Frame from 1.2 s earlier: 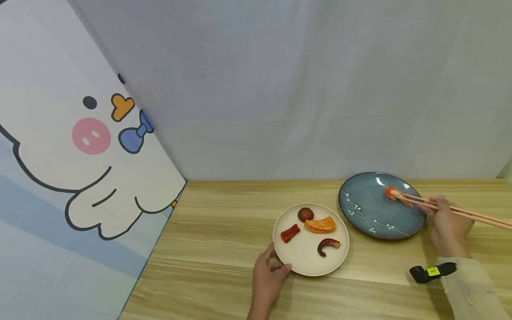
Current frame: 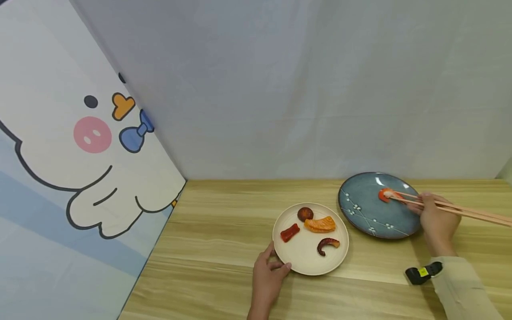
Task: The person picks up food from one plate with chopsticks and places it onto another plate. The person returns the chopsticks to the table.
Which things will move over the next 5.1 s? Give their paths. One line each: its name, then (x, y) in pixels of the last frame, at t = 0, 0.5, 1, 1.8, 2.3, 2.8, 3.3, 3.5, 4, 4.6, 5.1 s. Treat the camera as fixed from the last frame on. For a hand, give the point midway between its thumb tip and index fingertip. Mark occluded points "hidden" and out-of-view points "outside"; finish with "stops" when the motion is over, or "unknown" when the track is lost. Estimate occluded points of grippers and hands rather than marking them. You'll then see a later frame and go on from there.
pair of wooden chopsticks: (449, 208) (448, 207) (447, 207) (447, 209) (448, 210) (451, 212) (458, 216) (460, 217) (458, 219) (453, 222) (448, 223)
right hand: (410, 189) (408, 188) (408, 188) (407, 189) (406, 190) (408, 191) (417, 196) (418, 196) (415, 198) (410, 199) (402, 202)

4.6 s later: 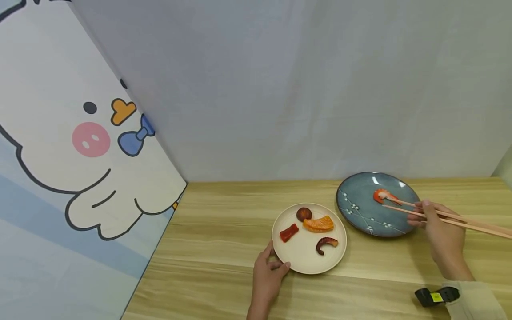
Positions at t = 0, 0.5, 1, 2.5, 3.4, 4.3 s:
pair of wooden chopsticks: (450, 219) (444, 220) (441, 222) (427, 229) (419, 232) (414, 235)
right hand: (406, 197) (399, 200) (393, 200) (379, 208) (371, 212) (366, 216)

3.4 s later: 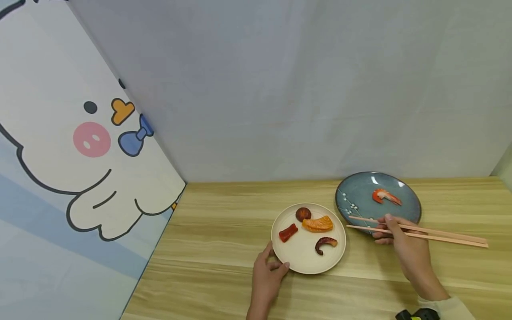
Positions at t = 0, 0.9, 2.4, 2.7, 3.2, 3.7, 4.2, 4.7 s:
pair of wooden chopsticks: (418, 232) (413, 234) (397, 238) (392, 239) (389, 239) (387, 239) (384, 239) (383, 240)
right hand: (371, 212) (365, 215) (350, 223) (348, 224) (347, 225) stops

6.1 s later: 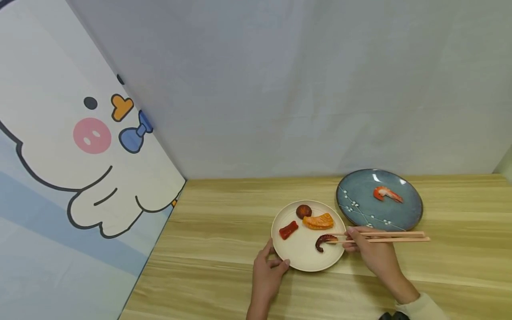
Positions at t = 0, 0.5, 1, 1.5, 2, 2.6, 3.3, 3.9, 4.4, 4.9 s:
pair of wooden chopsticks: (378, 237) (378, 239) (379, 240) (385, 240) (388, 240) (392, 240) (397, 240) (399, 241) (403, 238) (408, 235)
dark curled octopus tentacle: (324, 238) (324, 238) (325, 237) (325, 237) (327, 237) (328, 236) (330, 233) (332, 232) (335, 229) (338, 224)
right hand: (338, 224) (338, 225) (340, 223) (345, 223) (347, 223) (352, 222) (357, 221) (360, 222) (363, 219) (367, 216)

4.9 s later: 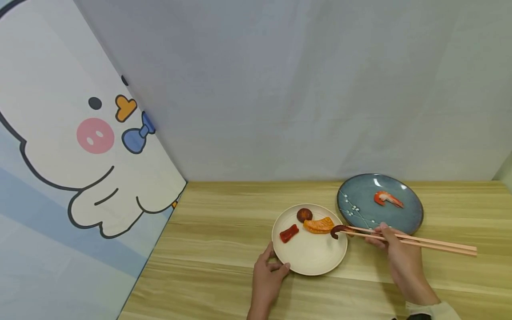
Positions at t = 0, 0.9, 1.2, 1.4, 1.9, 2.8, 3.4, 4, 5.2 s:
pair of wooden chopsticks: (409, 239) (423, 234) (426, 232) (428, 231) (432, 231) (439, 230) (446, 231) (451, 231) (460, 233)
dark curled octopus tentacle: (339, 228) (351, 218) (354, 216) (356, 214) (359, 213) (366, 210) (374, 210) (381, 210) (391, 209)
right hand: (367, 220) (382, 213) (385, 211) (386, 210) (389, 208) (396, 207) (405, 209) (409, 208) (423, 210)

